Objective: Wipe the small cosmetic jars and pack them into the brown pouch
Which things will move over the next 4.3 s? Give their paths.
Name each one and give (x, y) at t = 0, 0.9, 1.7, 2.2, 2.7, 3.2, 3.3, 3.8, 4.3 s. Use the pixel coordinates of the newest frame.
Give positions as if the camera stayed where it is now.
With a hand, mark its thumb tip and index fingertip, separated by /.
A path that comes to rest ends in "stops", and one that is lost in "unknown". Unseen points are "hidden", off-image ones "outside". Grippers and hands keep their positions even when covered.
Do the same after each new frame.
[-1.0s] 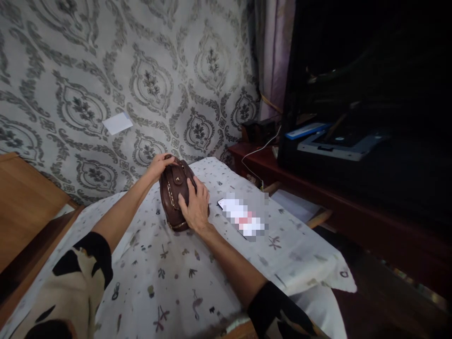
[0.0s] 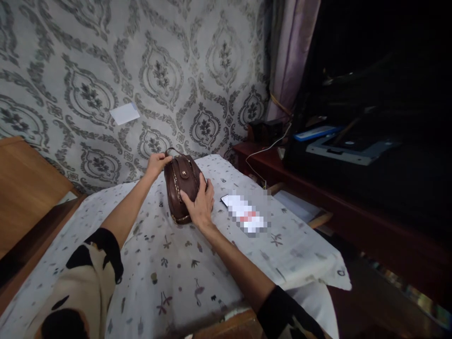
right hand: (184, 189)/(201, 174) (186, 194)/(200, 176) (185, 194)/(197, 177) (187, 198)/(188, 182) (182, 203)/(179, 191) stops

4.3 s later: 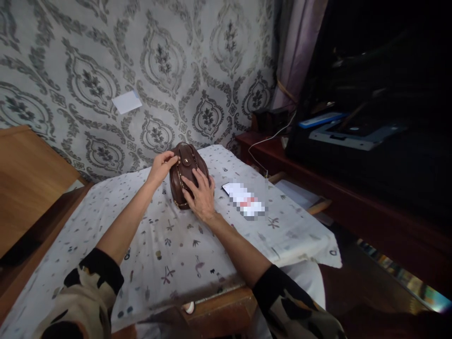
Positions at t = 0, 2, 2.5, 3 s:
left hand: (179, 157)/(177, 160) (195, 153)/(192, 151) unknown
right hand: (186, 188)/(182, 176) (199, 171)/(206, 164) (201, 165)/(198, 154) (200, 177)/(201, 161)

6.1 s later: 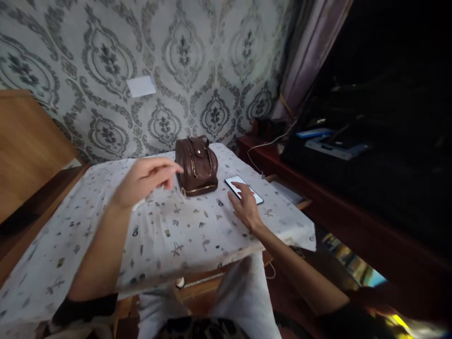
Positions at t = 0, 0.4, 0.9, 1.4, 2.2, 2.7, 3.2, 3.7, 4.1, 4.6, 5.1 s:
right hand: (228, 193)/(229, 183) (201, 169)/(216, 155) (197, 174)/(214, 155) (200, 175)/(215, 157) (199, 175)/(214, 157) (199, 174)/(215, 156) (196, 172)/(219, 156) (195, 173)/(217, 158) stops

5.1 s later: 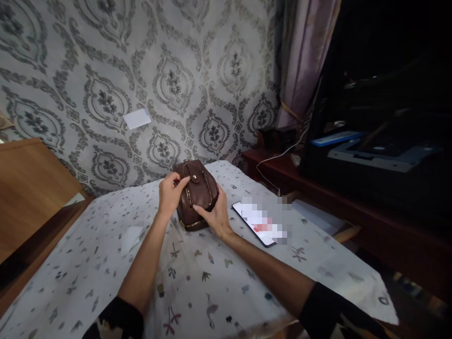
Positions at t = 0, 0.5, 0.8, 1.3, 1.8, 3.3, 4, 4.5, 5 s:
left hand: (188, 177)/(180, 186) (190, 179)/(179, 189) (190, 180)/(180, 188) (203, 171)/(202, 169) unknown
right hand: (194, 205)/(215, 183) (194, 204)/(215, 183) (194, 204)/(215, 182) (211, 193)/(214, 183) (208, 194)/(214, 183) (210, 188)/(213, 185) stops

